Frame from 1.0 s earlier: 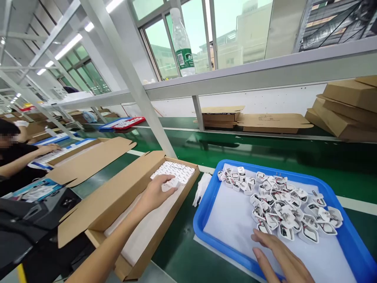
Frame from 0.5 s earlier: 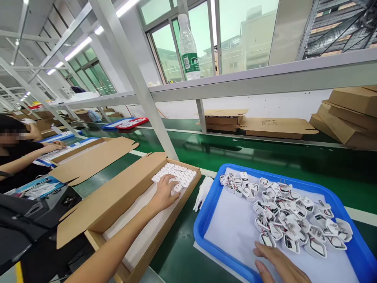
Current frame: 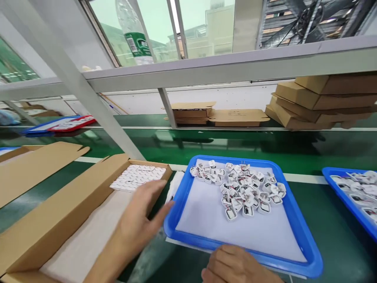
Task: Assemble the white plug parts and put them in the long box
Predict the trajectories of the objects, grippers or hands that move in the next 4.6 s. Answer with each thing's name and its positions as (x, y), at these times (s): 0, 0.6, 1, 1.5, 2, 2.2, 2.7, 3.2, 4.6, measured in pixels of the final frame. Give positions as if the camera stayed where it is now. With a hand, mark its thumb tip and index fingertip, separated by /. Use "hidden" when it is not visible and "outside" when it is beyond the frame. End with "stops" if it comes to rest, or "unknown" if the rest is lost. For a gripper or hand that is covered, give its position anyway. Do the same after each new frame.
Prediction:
white plug: (231, 213) (224, 214) (227, 220) (223, 212) (221, 211) (219, 212) (221, 214) (220, 215) (223, 218)
left hand: (170, 201)/(168, 185) (226, 220)/(225, 191) (227, 232)/(233, 212) (220, 216)/(222, 213) (218, 214)/(221, 211) (217, 212)/(219, 211) (217, 214)/(220, 206) (219, 220)/(219, 206) (219, 224)/(226, 211)
right hand: outside (215, 272)/(217, 272) (238, 222)/(236, 206) (229, 225)/(224, 221) (229, 227)/(223, 220) (225, 232)/(219, 217) (232, 226)/(223, 218) (232, 224)/(222, 214) (227, 224)/(219, 205)

